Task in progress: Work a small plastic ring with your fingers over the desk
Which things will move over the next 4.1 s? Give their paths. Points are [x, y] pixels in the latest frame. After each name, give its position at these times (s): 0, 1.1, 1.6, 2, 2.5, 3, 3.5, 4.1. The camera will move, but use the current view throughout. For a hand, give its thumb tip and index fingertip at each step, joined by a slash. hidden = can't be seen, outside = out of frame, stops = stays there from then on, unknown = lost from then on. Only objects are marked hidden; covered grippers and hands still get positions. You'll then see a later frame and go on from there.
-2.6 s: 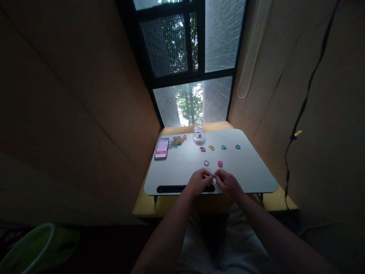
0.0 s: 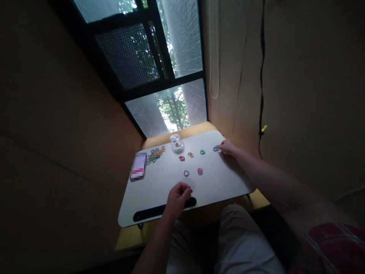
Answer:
small green plastic ring: hidden hidden [169, 179] [186, 185] [191, 188] stops
left hand: [192, 188]/[190, 190] [150, 164]/[152, 165] [165, 181]/[169, 179] [186, 186]/[186, 185] [189, 189]/[190, 188] [189, 190]/[191, 188] stops

